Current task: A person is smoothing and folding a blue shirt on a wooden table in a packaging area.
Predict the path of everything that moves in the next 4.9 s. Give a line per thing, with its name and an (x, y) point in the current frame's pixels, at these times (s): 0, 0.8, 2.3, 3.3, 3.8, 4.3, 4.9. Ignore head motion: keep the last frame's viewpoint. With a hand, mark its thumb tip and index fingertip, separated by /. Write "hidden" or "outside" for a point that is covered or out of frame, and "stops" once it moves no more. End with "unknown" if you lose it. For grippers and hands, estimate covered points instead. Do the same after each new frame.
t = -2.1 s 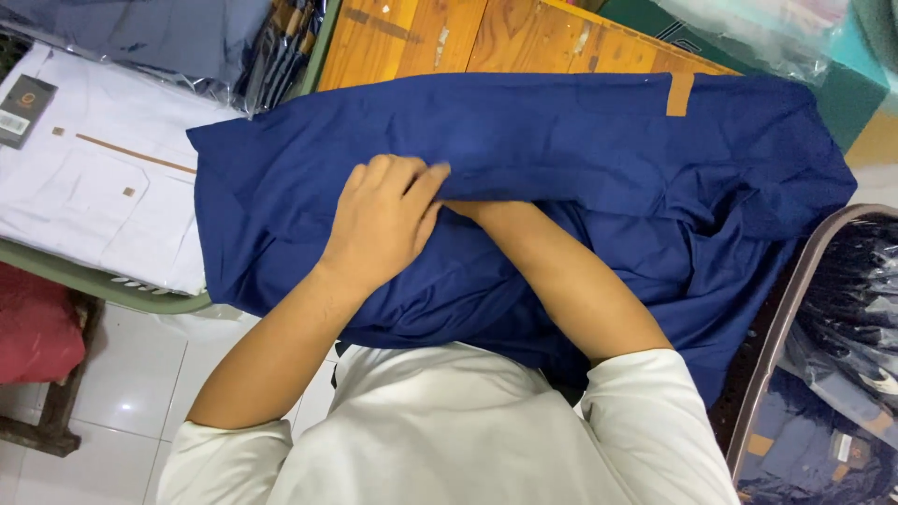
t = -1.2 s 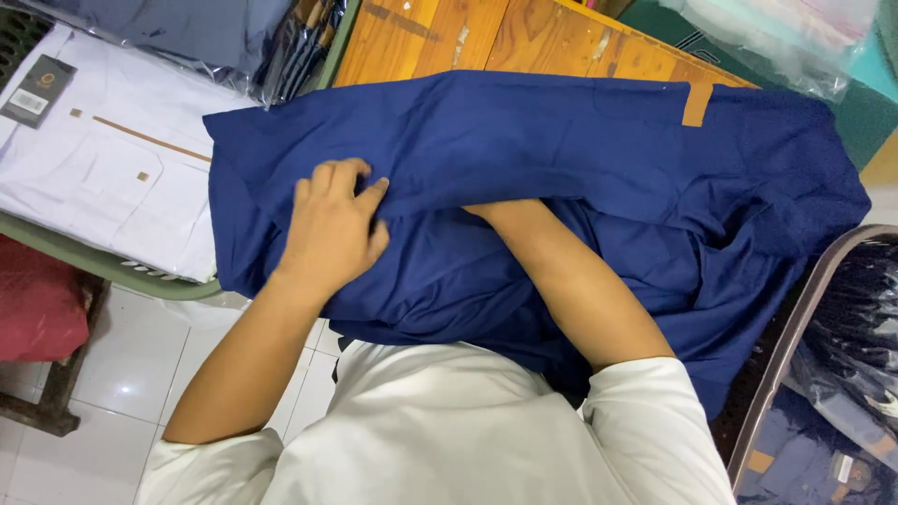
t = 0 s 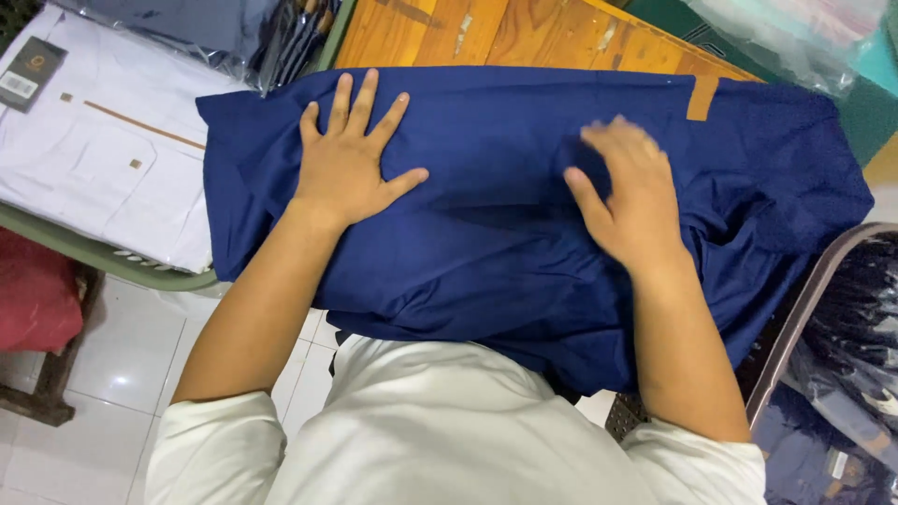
navy blue long-sleeved shirt: (526, 203) (536, 205) (555, 229) (566, 233) (552, 207) (565, 210) (526, 208)
left hand: (427, 170)/(406, 94) (488, 141)/(435, 69) (520, 162)/(514, 98) (665, 111)/(668, 83) (649, 89)/(641, 84) (571, 85)/(551, 84) (462, 56)/(433, 57)
right hand: (572, 172)/(581, 135) (624, 114)/(653, 76) (809, 293)/(791, 288) (838, 230)/(853, 204) (836, 97)/(828, 122) (720, 117)/(773, 80) (563, 177)/(601, 121)

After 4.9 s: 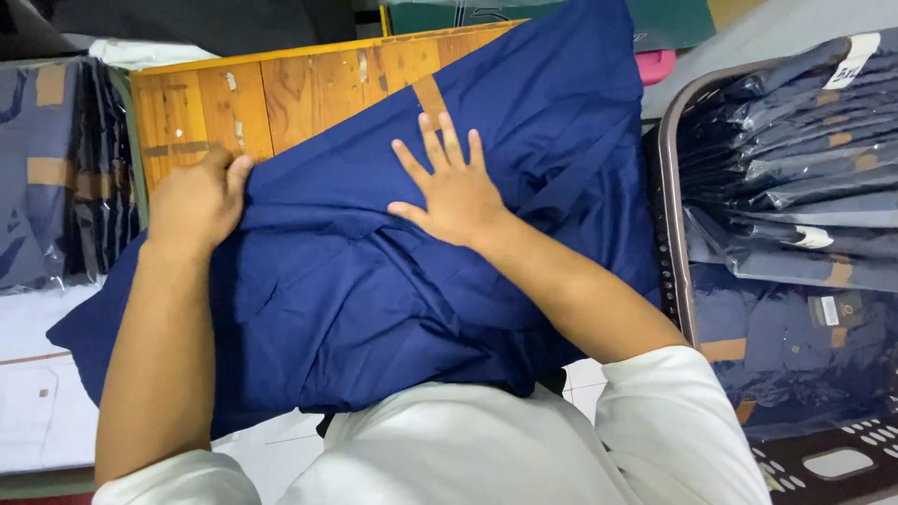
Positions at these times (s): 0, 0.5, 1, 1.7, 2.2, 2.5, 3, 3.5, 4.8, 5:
navy blue long-sleeved shirt: (386, 245) (385, 242) (389, 238) (394, 238) (405, 238) (422, 245) (416, 241) (416, 253) (464, 265) (470, 267)
left hand: (248, 159)/(235, 169) (324, 313)/(259, 260) (245, 332)/(207, 282) (220, 298)/(153, 263) (512, 307)/(517, 292) (527, 265)/(530, 255) (486, 301)/(492, 286) (628, 462)/(645, 330) (512, 404)/(531, 393) (340, 324)/(367, 350)
right hand: (389, 208)/(395, 143) (428, 163)/(419, 107) (500, 104)/(511, 41) (530, 110)/(563, 42) (591, 280)/(596, 282) (662, 270)/(666, 213) (604, 265)/(604, 236) (666, 347)/(676, 294) (618, 291)/(644, 241) (623, 247)/(654, 192)

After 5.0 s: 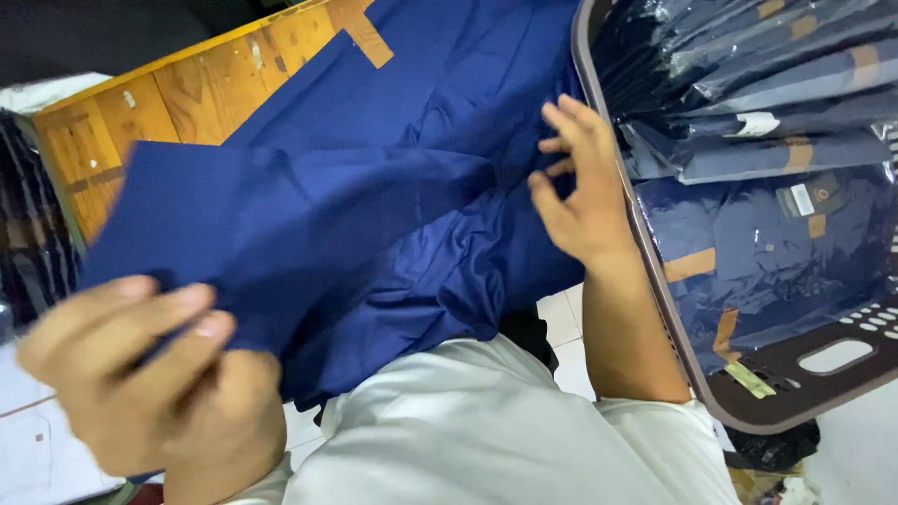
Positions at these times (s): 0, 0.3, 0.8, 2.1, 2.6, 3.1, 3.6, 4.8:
navy blue long-sleeved shirt: (348, 231) (340, 225) (336, 224) stops
left hand: (191, 315)/(222, 335) (101, 302)/(105, 286) (160, 284)/(170, 251) (196, 259)/(184, 226) (298, 279)/(258, 210) (255, 254)/(245, 249) (180, 222)/(166, 222) (347, 243)/(353, 226)
right hand: (539, 179)/(549, 112) (505, 126)/(514, 77) (490, 120)/(494, 95) (452, 153)/(440, 129) (470, 150)/(438, 115) (477, 150)/(464, 120) (434, 125)/(418, 105) (519, 1)/(539, 5)

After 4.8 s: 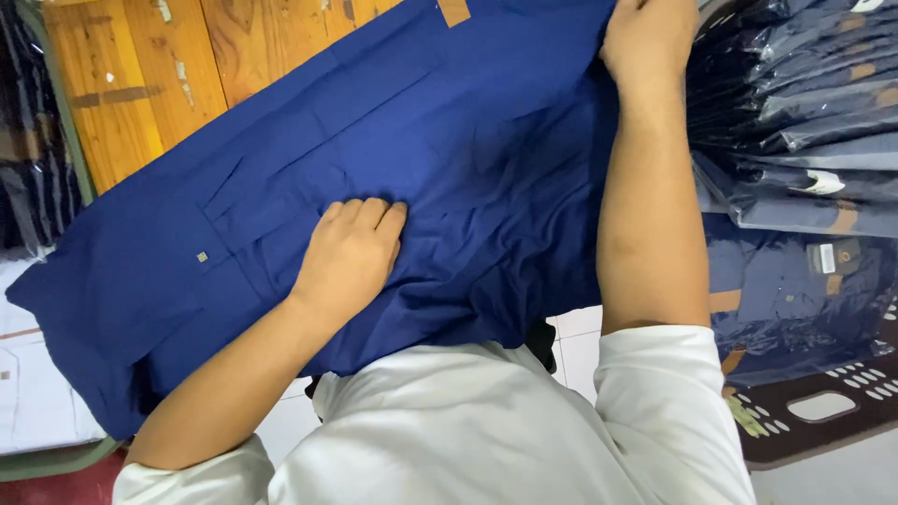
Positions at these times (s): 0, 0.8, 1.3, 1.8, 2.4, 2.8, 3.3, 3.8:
navy blue long-sleeved shirt: (372, 194) (379, 201) (386, 197) (380, 203) (371, 205) (352, 217) (367, 219) (373, 212)
left hand: (394, 225)/(404, 208) (500, 215)/(513, 221) (477, 253)/(486, 189) (317, 243)/(284, 191) (222, 262)/(136, 227) (207, 236)/(197, 208) (385, 157)/(368, 71) (362, 242)/(349, 196)
right hand: (611, 1)/(630, 10) (599, 64)/(590, 53) (600, 59)/(615, 39) (458, 169)/(463, 100) (365, 235)/(353, 180) (376, 198)/(361, 170) (457, 154)/(461, 168) (446, 163)/(430, 142)

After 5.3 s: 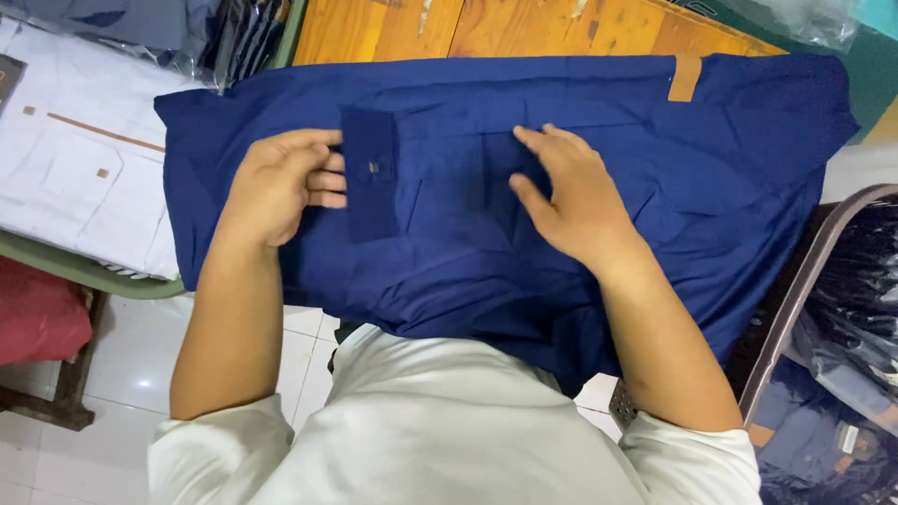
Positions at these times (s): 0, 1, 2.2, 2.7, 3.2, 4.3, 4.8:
navy blue long-sleeved shirt: (512, 194) (506, 194) (537, 184) (536, 176) (522, 172) (499, 161) (449, 159)
left hand: (326, 150)/(341, 136) (468, 145)/(460, 75) (556, 114)/(568, 44) (312, 39)/(266, 27) (293, 30)/outside (301, 71)/(308, 42) outside
right hand: (516, 178)/(514, 134) (693, 85)/(730, 36) (623, 120)/(637, 70) (625, 108)/(651, 53) (492, 84)/(495, 27) outside outside

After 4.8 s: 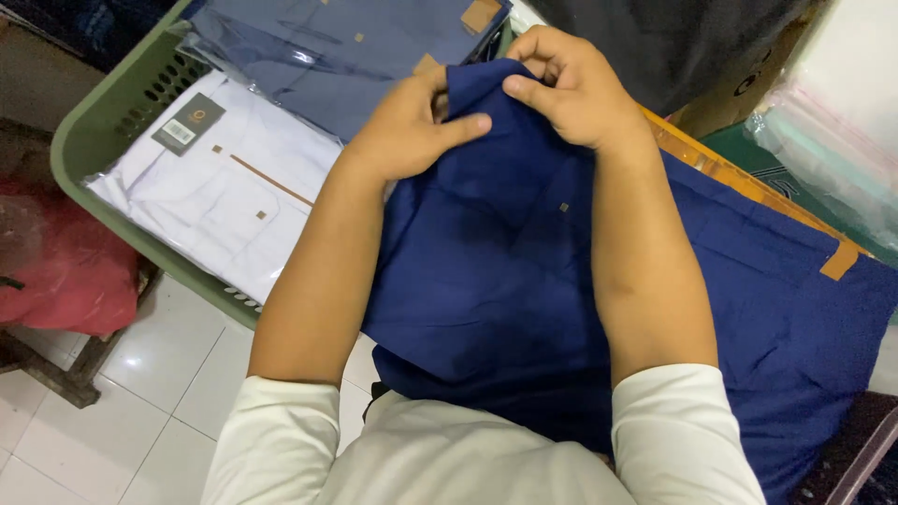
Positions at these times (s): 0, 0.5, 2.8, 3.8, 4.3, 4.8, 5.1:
navy blue long-sleeved shirt: (596, 295) (589, 296) (557, 246) (556, 278) (581, 271) (586, 262) (580, 261)
left hand: (489, 122)/(489, 84) (452, 76)/(445, 86) (329, 143)/(330, 157) (294, 157)/(300, 168) (512, 42)/(506, 26) (537, 101)/(543, 64) (530, 124)/(544, 80)
right hand: (503, 82)/(510, 74) (491, 82)/(478, 50) (451, 9)/(457, 1) (404, 37)/outside (683, 166)/(686, 144) (529, 140)/(554, 97) (539, 118)/(564, 84)

